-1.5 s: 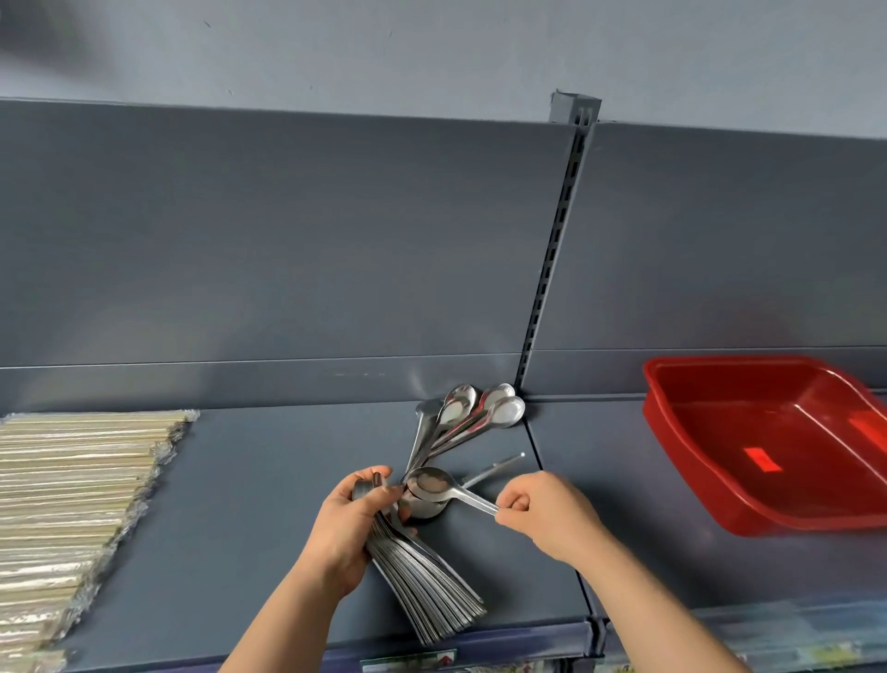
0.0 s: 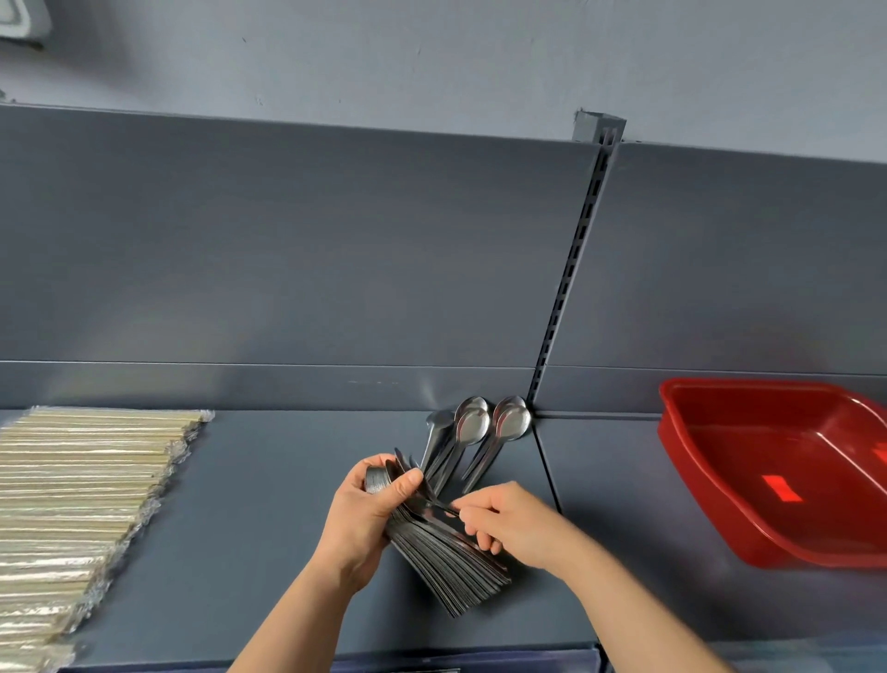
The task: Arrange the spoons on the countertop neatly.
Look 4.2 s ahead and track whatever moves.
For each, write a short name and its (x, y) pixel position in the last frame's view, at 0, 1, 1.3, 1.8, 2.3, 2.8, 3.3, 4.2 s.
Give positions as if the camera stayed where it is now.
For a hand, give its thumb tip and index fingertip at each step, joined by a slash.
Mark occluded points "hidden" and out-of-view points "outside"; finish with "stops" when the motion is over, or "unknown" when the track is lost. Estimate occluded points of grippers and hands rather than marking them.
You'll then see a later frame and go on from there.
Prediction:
stack of metal spoons: (430, 547) (422, 520) (421, 506) (444, 519) (428, 544) (422, 541) (428, 536) (434, 524)
pair of metal spoons: (493, 444) (495, 441) (499, 440) (484, 502) (463, 533) (445, 520) (445, 519) hidden
left hand: (422, 478)/(408, 463) (417, 458)/(415, 443) (431, 436)/(421, 443) (461, 457)/(450, 450) (455, 496)/(438, 472) (428, 490)/(427, 464) (423, 486)/(425, 461) (431, 440)/(426, 439)
right hand: (464, 512)/(440, 508) (517, 421)/(526, 436) (519, 410)/(523, 420) (468, 457)/(469, 465) (455, 479)/(457, 477) (443, 496)/(457, 498) (443, 506)/(439, 512) (442, 502)/(441, 515)

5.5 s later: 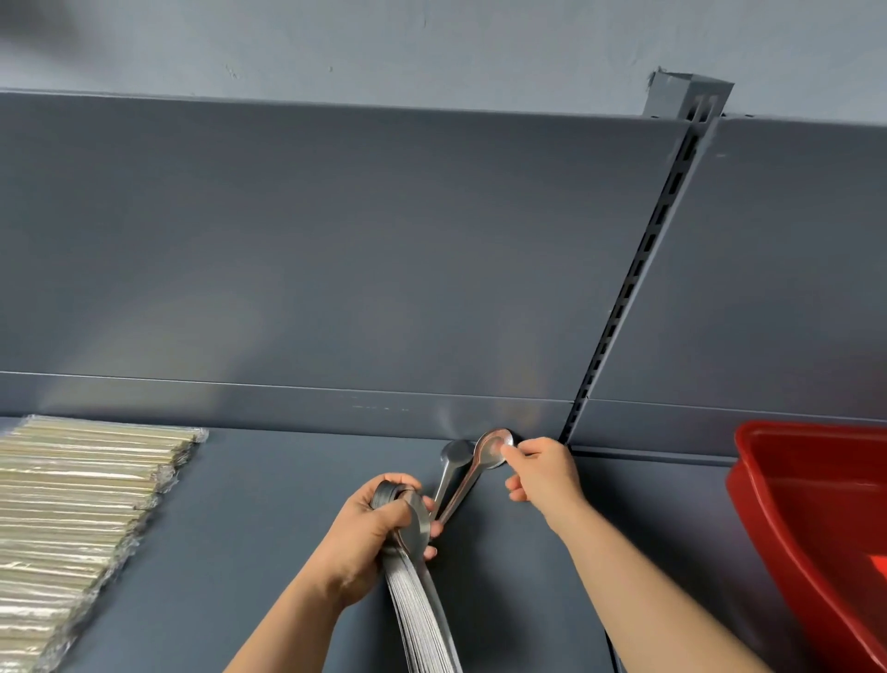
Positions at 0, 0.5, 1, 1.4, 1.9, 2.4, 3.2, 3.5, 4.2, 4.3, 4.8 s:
stack of metal spoons: (410, 580) (420, 586) (394, 610) (362, 613) (403, 601) (409, 610) (438, 660) (443, 671) outside (450, 671) (450, 665)
metal spoon: (473, 473) (459, 553) (400, 588) hidden hidden hidden hidden hidden hidden hidden hidden
dark metal spoon: (445, 482) (445, 482) (445, 482) (439, 499) (450, 546) hidden hidden hidden hidden hidden hidden
left hand: (418, 526)/(424, 494) (440, 503)/(436, 498) (398, 550)/(406, 518) (366, 553)/(374, 511) (412, 517)/(408, 498) (421, 530)/(414, 501) (474, 578)/(469, 549) (472, 563)/(465, 548) (459, 560)/(457, 545) (453, 566)/(448, 533) (430, 589)/(416, 524)
right hand: (507, 449)/(511, 459) (469, 487)/(469, 497) (460, 478)/(459, 492) (437, 468)/(444, 478) (428, 521)/(415, 524) (419, 625)/(428, 593) (448, 667)/(465, 643) (455, 664)/(470, 643) (451, 659)/(461, 637) (454, 655)/(455, 616) (463, 641)/(462, 600)

